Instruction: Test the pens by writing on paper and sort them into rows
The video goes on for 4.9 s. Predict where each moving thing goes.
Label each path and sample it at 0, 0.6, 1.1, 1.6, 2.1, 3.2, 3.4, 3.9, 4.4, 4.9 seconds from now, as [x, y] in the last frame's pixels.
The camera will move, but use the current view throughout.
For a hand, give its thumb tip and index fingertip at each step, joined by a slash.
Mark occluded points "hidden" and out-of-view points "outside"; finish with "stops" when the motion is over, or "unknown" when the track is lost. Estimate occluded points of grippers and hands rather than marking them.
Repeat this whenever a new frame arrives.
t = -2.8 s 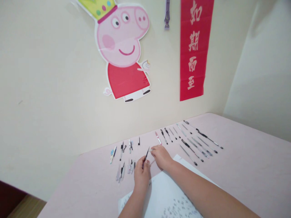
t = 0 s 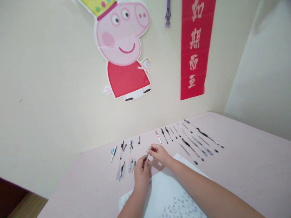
right hand: [146, 151]/[151, 154] [149, 147]/[148, 148] [149, 147]/[148, 149] [148, 147]/[149, 149] [148, 148]/[150, 150] [148, 147]/[146, 148] [148, 148]/[148, 150] [148, 148]/[147, 150] [148, 147]/[145, 148] [149, 145]/[147, 148]

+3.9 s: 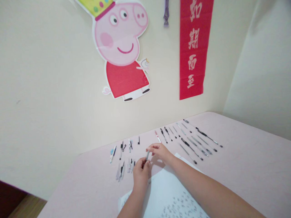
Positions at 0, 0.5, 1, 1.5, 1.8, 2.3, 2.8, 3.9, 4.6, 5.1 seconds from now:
grey gel pen: [147, 156] [148, 156] [148, 156] [147, 158] [145, 164] [145, 166] [147, 164] [180, 153] stops
left hand: [149, 161]/[150, 159] [150, 160]/[150, 158] [150, 160]/[149, 155] [144, 158]/[151, 163] [138, 159]/[149, 162] [135, 159]/[146, 159] [141, 159]/[147, 155] [171, 183]/[175, 177] stops
right hand: [147, 149]/[147, 151] [148, 147]/[145, 148] [149, 145]/[147, 148] [150, 147]/[147, 140] [150, 156]/[143, 153] [149, 158]/[145, 157] [151, 154]/[147, 153] [175, 161]/[175, 162] stops

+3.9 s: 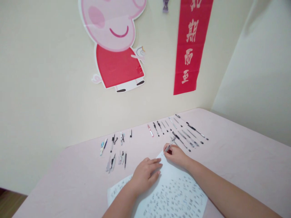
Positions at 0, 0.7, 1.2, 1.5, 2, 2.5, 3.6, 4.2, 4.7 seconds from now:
grey gel pen: [170, 145] [170, 146] [170, 146] [170, 146] [170, 145] [170, 145] [168, 163] [160, 159] [155, 151]
left hand: [160, 173]/[165, 167] [161, 174]/[164, 165] [161, 173]/[164, 166] [160, 173]/[164, 166] [160, 173]/[164, 166] [160, 173]/[164, 166] [162, 177]/[162, 162] [160, 175]/[157, 162] [151, 165]/[152, 166]
right hand: [166, 153]/[165, 154] [165, 152]/[164, 153] [166, 153]/[165, 154] [166, 153]/[165, 154] [166, 153]/[165, 154] [167, 154]/[166, 155] [166, 153]/[160, 148] [161, 152]/[155, 151] [156, 148]/[152, 146]

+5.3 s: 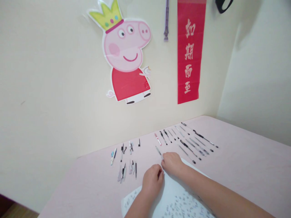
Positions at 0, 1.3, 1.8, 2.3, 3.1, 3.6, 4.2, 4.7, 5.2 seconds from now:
grey gel pen: [160, 153] [153, 140] stops
clear pen barrel: hidden hidden hidden hidden hidden hidden [147, 162] [147, 162] [144, 156]
black ink refill: [140, 142] [140, 142] [139, 140] [139, 143] [148, 152] [148, 152] [150, 154] stops
small black pen end cap: [140, 145] [140, 145] hidden hidden hidden hidden [154, 158] stops
left hand: [161, 173]/[162, 175] [160, 176]/[163, 176] [161, 177]/[164, 176] [161, 176]/[164, 180] [155, 164]/[156, 171] [154, 163]/[155, 169] [150, 163]/[150, 161] [150, 163]/[151, 162] [150, 159]/[150, 161]
right hand: [164, 159]/[165, 160] [152, 145]/[154, 145] [138, 151]/[135, 147] [139, 154]/[137, 149] [154, 167]/[146, 160] [154, 162]/[147, 158] [156, 157]/[151, 158] [153, 161]/[155, 159] [152, 161]/[153, 163]

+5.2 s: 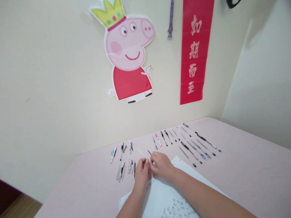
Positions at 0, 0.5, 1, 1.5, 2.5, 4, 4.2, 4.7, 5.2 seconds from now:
clear pen barrel: [143, 156] [142, 160] [142, 160] [140, 160] [138, 159] [145, 160] [145, 160] [142, 160] [138, 161]
black ink refill: [150, 153] [151, 154] [151, 155] [158, 151] [154, 160] hidden hidden hidden hidden
left hand: [149, 160]/[149, 162] [146, 157]/[147, 162] [144, 157]/[146, 160] [145, 157]/[143, 159] [143, 157]/[142, 159] [153, 161]/[154, 162] [153, 161]/[154, 161] [151, 159]/[150, 159] [146, 159]/[145, 158]
right hand: [151, 162]/[152, 164] [157, 156]/[157, 157] [159, 161]/[158, 160] [159, 162]/[158, 165] [164, 164]/[163, 167] [157, 165]/[151, 160] [157, 165]/[151, 161] [154, 157]/[152, 157] [154, 159]/[153, 159]

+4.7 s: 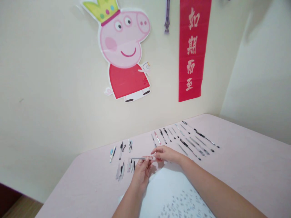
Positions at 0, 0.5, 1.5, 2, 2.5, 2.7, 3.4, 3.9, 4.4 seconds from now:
right hand: [153, 155]/[151, 155] [153, 157]/[152, 157] [152, 157]/[149, 157] [152, 157]/[149, 156] [151, 156]/[150, 157] [151, 156]/[150, 158] [150, 155]/[153, 162] [151, 156]/[153, 160] [151, 157]/[151, 158]

